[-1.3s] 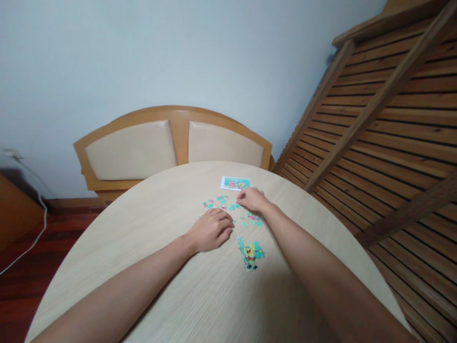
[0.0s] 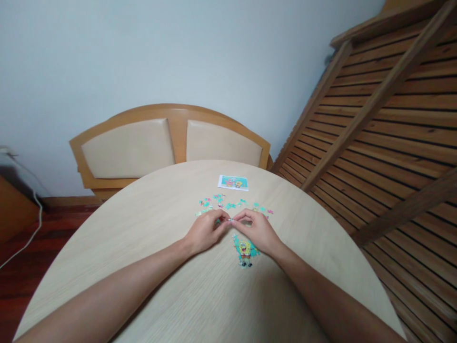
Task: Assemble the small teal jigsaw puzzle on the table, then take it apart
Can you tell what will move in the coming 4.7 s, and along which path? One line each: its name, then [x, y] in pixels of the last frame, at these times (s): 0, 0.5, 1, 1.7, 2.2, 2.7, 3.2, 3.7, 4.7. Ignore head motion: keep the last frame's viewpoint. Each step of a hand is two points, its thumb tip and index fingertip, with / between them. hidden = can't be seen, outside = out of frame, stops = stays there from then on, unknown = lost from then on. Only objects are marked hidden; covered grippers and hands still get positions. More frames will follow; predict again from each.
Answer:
white and teal puzzle piece: [231, 220] [232, 234] stops
left hand: [229, 221]/[229, 222] [230, 232]/[236, 234] [229, 233]/[232, 236] [229, 239]/[231, 239] [231, 241]/[230, 240] [229, 239]/[230, 241] [222, 225]/[227, 223] [220, 220]/[225, 217] [210, 212]/[216, 207]
right hand: [231, 221]/[232, 221] [240, 248]/[237, 237] [238, 246]/[236, 237] [238, 247]/[237, 239] [239, 246]/[237, 243] [240, 246]/[237, 243] [245, 223]/[240, 220] [249, 219]/[245, 218] [253, 215]/[248, 212]

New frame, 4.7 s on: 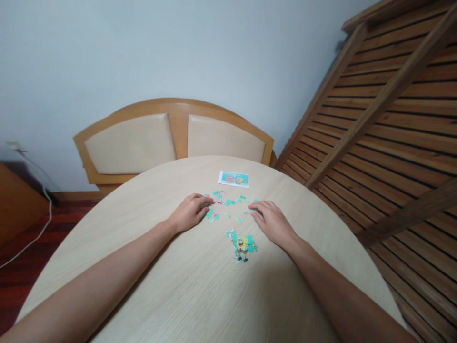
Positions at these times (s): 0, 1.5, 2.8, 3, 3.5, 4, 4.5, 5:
pink and teal puzzle piece: hidden [200, 198] [229, 228] [230, 233] [231, 237] [231, 237] [231, 239] [232, 242]
left hand: [209, 208]/[216, 203] [201, 200]/[201, 193] [224, 226]/[228, 227] [227, 233]/[229, 235] [228, 239]/[231, 242] [228, 240]/[231, 245] [229, 245]/[232, 246] [209, 210]/[211, 202]
right hand: [253, 213]/[248, 210] [241, 227]/[237, 221] [239, 245]/[235, 230] [238, 245]/[234, 230] [238, 245]/[234, 230] [237, 245]/[233, 230] [238, 249]/[235, 233] [239, 250]/[236, 235]

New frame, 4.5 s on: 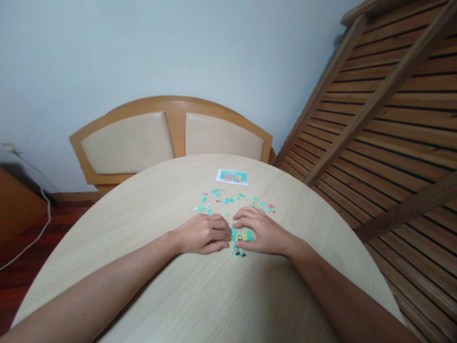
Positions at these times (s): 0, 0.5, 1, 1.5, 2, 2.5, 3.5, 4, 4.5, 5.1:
partly assembled SpongeBob puzzle: [241, 238] [241, 241] [241, 241] [241, 241] [241, 241] [241, 244] [241, 244] [241, 245] [244, 250] [244, 250]
pink and teal puzzle piece: [230, 238] [230, 240] [230, 240] [230, 240] [230, 240] [229, 245] stops
teal and white patterned puzzle piece: [208, 204] [208, 204] [208, 205] [214, 208] [217, 210] [225, 226] [228, 231] [229, 232] hidden hidden
teal puzzle piece: [237, 199] [237, 199] [237, 199] [237, 199] [237, 199] [237, 199] [237, 199] [237, 199] [237, 199] [236, 210]
left hand: [228, 243]/[231, 244] [208, 208]/[209, 200] [209, 208]/[212, 201] [209, 209]/[218, 204] [215, 209]/[220, 205] [226, 221]/[229, 215] [227, 228]/[231, 228] [227, 232]/[229, 231] [227, 241]/[228, 240] [228, 242]/[233, 240]
right hand: [236, 247]/[233, 231] [237, 248]/[235, 233] [237, 249]/[235, 233] [237, 249]/[235, 233] [237, 251]/[234, 234] [237, 252]/[232, 238] [237, 252]/[230, 240] [237, 251]/[230, 240] [239, 220]/[236, 207] [239, 222]/[235, 212]

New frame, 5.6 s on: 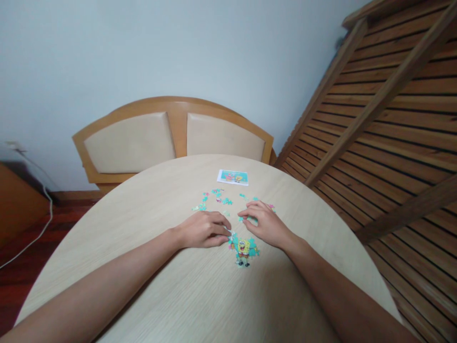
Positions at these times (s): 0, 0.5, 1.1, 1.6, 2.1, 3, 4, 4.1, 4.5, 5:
partly assembled SpongeBob puzzle: [244, 249] [244, 249] [244, 249] [244, 249] [244, 249] [244, 244] [241, 229] stops
teal puzzle piece: [241, 219] [241, 223] [234, 227] [236, 229] [236, 231] hidden hidden hidden hidden hidden
pink and white puzzle piece: hidden [263, 210] [263, 210] [263, 210] [263, 210] [261, 211] [241, 222] [237, 226] [234, 233] [234, 236]
left hand: [227, 240]/[231, 240] [226, 240]/[232, 240] [227, 241]/[231, 239] [227, 239]/[233, 240] [229, 240]/[236, 238] [230, 243]/[235, 241] [223, 226]/[232, 224] [221, 224]/[231, 223] [222, 226]/[230, 225] [225, 234]/[233, 234]
right hand: [245, 219]/[238, 217] [241, 225]/[241, 222] [237, 226]/[235, 228] [239, 224]/[237, 226] [269, 203]/[265, 203] [262, 212]/[263, 210] [243, 225]/[238, 220] [239, 230]/[235, 225] [233, 240]/[232, 233] [238, 234]/[237, 230]

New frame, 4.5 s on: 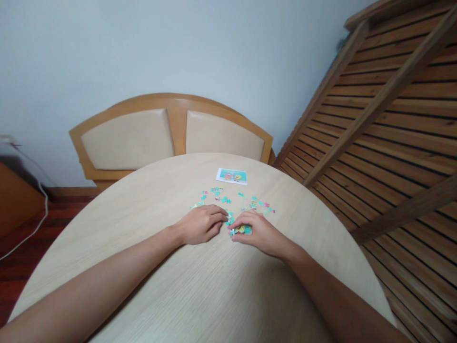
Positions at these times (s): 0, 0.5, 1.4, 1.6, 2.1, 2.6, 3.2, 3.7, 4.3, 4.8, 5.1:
pink and white puzzle piece: [232, 232] [231, 235] [228, 235] [227, 236] [230, 237] [224, 237] [232, 234] stops
left hand: [220, 224]/[228, 224] [223, 232]/[231, 233] [229, 243]/[231, 238] [231, 242]/[229, 236] [231, 239]/[226, 239] [226, 243]/[221, 234] [231, 237]/[232, 235] [237, 237]/[232, 233] [226, 232]/[229, 232] [225, 237]/[233, 238] [218, 220]/[223, 218]
right hand: [231, 239]/[230, 232] [236, 233]/[234, 228] [237, 232]/[236, 229] [237, 232]/[236, 230] [237, 232]/[237, 230] [237, 232]/[237, 230] [236, 231]/[236, 230] [236, 231]/[237, 230] [236, 233]/[236, 230] [237, 233]/[236, 231] [252, 212]/[245, 210]

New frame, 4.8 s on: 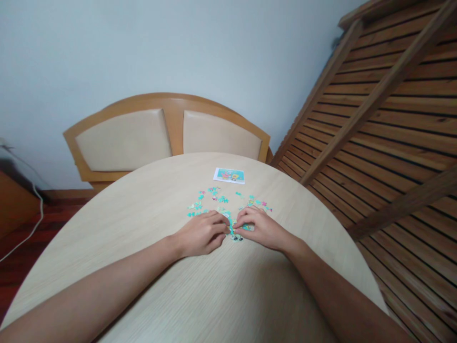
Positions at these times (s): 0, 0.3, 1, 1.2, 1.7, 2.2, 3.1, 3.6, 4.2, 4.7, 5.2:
partly assembled SpongeBob puzzle: [237, 229] [237, 229] [237, 229] [237, 229] [237, 229] [237, 229] [237, 229] [237, 229] [237, 229] [238, 230] [240, 240]
pale teal puzzle piece: [240, 209] [240, 209] [241, 208] [240, 210] [234, 228] [231, 240] [233, 238] [232, 238] [231, 237] [231, 241] [231, 251]
left hand: [223, 237]/[231, 237] [216, 220]/[221, 217] [224, 228]/[228, 219] [225, 229]/[232, 225] [225, 231]/[231, 229] [225, 231]/[231, 230] [229, 229]/[230, 230] [229, 238]/[233, 237] [227, 229]/[232, 224] [228, 236]/[233, 234] [231, 240]/[236, 238]
right hand: [235, 232]/[234, 230] [250, 211]/[243, 209] [241, 210]/[242, 207] [241, 209]/[241, 206] [232, 232]/[232, 228] [230, 245]/[233, 235] [237, 243]/[234, 235] [238, 242]/[236, 236] [250, 212]/[248, 210] [268, 203]/[265, 202] [253, 212]/[248, 208]

